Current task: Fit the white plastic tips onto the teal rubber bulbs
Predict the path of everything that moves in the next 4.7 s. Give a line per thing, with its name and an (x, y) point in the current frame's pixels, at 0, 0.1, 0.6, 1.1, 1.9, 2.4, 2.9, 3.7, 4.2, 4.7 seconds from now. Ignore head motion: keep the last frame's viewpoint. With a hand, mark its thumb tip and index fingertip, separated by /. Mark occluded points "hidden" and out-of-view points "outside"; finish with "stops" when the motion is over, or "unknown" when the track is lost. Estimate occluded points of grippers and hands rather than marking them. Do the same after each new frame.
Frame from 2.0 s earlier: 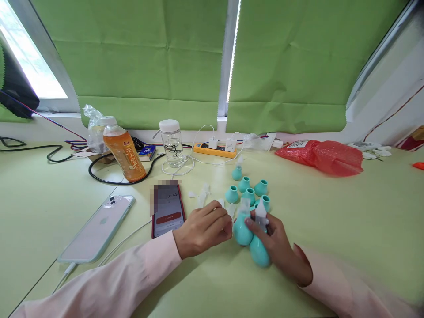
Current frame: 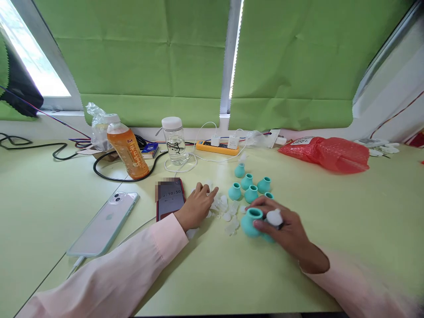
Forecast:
teal rubber bulb: (252, 223) (274, 199) (280, 191) stops
teal rubber bulb: (270, 234) (291, 214) (318, 203) (295, 217) (249, 247) (259, 243) (259, 243) (251, 256) (256, 271) (296, 165)
white plastic tip with clear collar: (274, 217) (303, 195) (293, 185) (242, 263) (232, 230) (243, 222) (243, 219) hidden hidden hidden
left hand: (210, 201)/(220, 190) (212, 201)/(221, 189) (225, 203)/(227, 196) (263, 282)/(243, 264) (221, 210)/(225, 201) (239, 226)/(242, 221) (242, 224)/(243, 225) (250, 260)/(237, 251) (249, 251)/(232, 271) (232, 223)/(222, 210)
right hand: (254, 223)/(252, 219) (279, 195)/(280, 193) (286, 194)/(293, 194) (239, 267)/(245, 272) (238, 245)/(230, 228) (244, 226)/(237, 225) (246, 225)/(242, 219) (239, 271)/(235, 253) (242, 277)/(246, 282) (300, 158)/(287, 162)

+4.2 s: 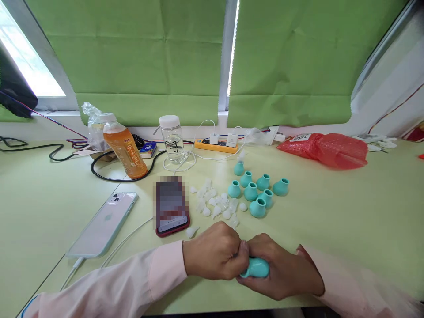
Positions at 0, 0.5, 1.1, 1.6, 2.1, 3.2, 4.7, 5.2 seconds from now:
teal rubber bulb: (256, 269) (295, 162) (272, 174) stops
teal rubber bulb: (239, 168) (239, 168) (239, 168) (265, 148) (259, 253) (252, 238) (253, 244) (277, 225)
white plastic tip with clear collar: (241, 156) (241, 156) (241, 156) (282, 128) (236, 228) (240, 215) (234, 235) hidden
left hand: (248, 249)/(232, 269) (231, 220)/(222, 208) (231, 233)/(222, 211) (234, 211)/(224, 207) (244, 217)/(228, 237) (239, 218)/(241, 216) (246, 232)/(231, 241) (240, 215)/(229, 224)
right hand: (242, 274)/(246, 280) (299, 154)/(286, 158) (256, 162)/(251, 148) (256, 153)/(258, 139) (248, 251)/(242, 261) (245, 218)/(246, 222) (234, 249)/(246, 243) (266, 230)/(260, 212)

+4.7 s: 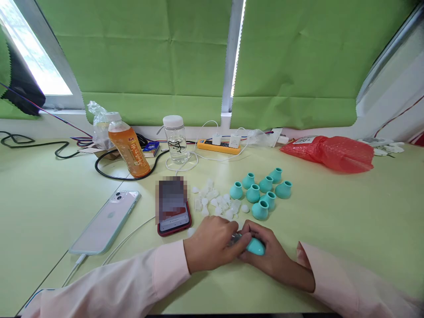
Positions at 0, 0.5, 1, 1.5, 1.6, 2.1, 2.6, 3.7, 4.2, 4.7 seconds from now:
teal rubber bulb: (255, 246) (281, 227) (230, 177) (232, 179) stops
clear plastic collar: hidden hidden hidden hidden hidden (236, 231) (237, 232) (241, 233) (243, 232) (245, 232)
left hand: (248, 234)/(233, 243) (243, 216)/(231, 226) (224, 224)/(233, 213) (207, 225)/(208, 220) (199, 232)/(204, 226) (217, 239)/(221, 235) (223, 223)/(232, 215) (217, 215)/(217, 217) (235, 228)/(239, 228) (239, 235)/(246, 229)
right hand: (236, 251)/(248, 245) (269, 232)/(264, 214) (227, 173)/(227, 170) (242, 220)/(236, 209) (240, 244)/(232, 227) (240, 237)/(235, 226) (245, 246)/(236, 243) (241, 242)/(243, 231) (241, 236)/(247, 231) (242, 237)/(248, 232)

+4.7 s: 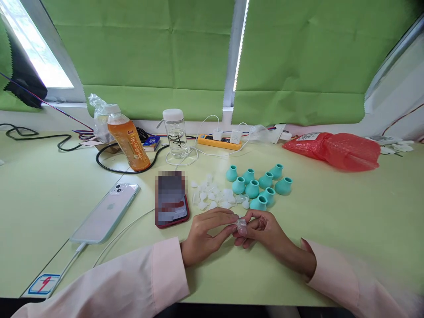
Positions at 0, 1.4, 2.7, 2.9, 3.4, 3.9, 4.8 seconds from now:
teal rubber bulb: (258, 204) (258, 204) (258, 224) (259, 231) (259, 229) (257, 233) (263, 231)
left hand: (236, 228)/(242, 223) (239, 230)/(239, 222) (233, 213)/(233, 220) (237, 219)/(235, 220) (241, 228)/(239, 226) (240, 224)/(237, 234) (238, 225)/(237, 217)
right hand: (239, 231)/(245, 227) (252, 233)/(250, 213) (252, 230)/(252, 217) (248, 231)/(248, 219) (251, 228)/(246, 222) (251, 231)/(245, 226) (248, 231)/(246, 225)

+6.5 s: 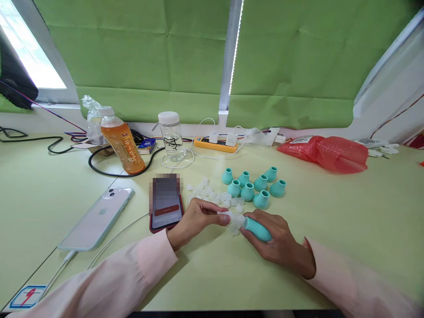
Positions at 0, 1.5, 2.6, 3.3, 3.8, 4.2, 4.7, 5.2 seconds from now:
teal rubber bulb: (258, 230) (266, 229) (294, 182) stops
clear plastic collar: (240, 221) (261, 219) hidden (301, 174) stops
white plastic tip: (229, 216) (256, 213) (307, 169) stops
clear plastic collar: (234, 231) (234, 231) (226, 221) (223, 222) (219, 217) (219, 216) (219, 220) (227, 221)
clear plastic collar: hidden hidden hidden hidden hidden (239, 206) (241, 213) (247, 217)
left hand: (231, 220)/(231, 213) (233, 218)/(233, 209) (226, 229)/(233, 213) (229, 227)/(231, 217) (226, 221)/(223, 215) (223, 221)/(224, 213) (222, 225)/(223, 219) (224, 225)/(226, 215)
right hand: (246, 231)/(242, 220) (261, 226)/(257, 215) (296, 175)/(310, 164) (239, 216)/(234, 212) (235, 218)/(232, 204) (236, 218)/(235, 204) (238, 216)/(236, 209) (241, 221)/(241, 216)

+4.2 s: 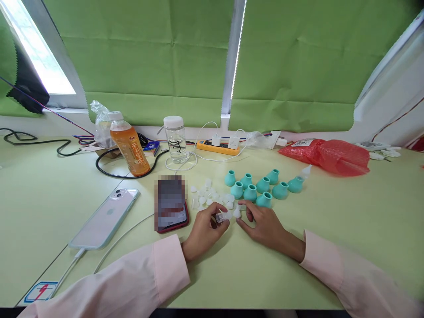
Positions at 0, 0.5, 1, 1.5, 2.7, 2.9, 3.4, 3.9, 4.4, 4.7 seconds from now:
clear plastic collar: (223, 216) (222, 221) (231, 222) hidden hidden hidden hidden hidden hidden hidden
clear plastic collar: (242, 208) (244, 214) (250, 218) (232, 227) (249, 221) (248, 222) (244, 222) stops
left hand: (227, 221)/(227, 214) (225, 226)/(226, 220) (228, 225)/(230, 216) (206, 199)/(214, 198) (204, 210)/(208, 212) (206, 211)/(204, 214) (220, 217)/(220, 217) (232, 225)/(236, 223) stops
right hand: (239, 219)/(238, 205) (241, 217)/(239, 211) (244, 222)/(244, 217) (237, 241)/(229, 240) (245, 225)/(243, 223) (246, 227)/(245, 222) (242, 226)/(242, 221) stops

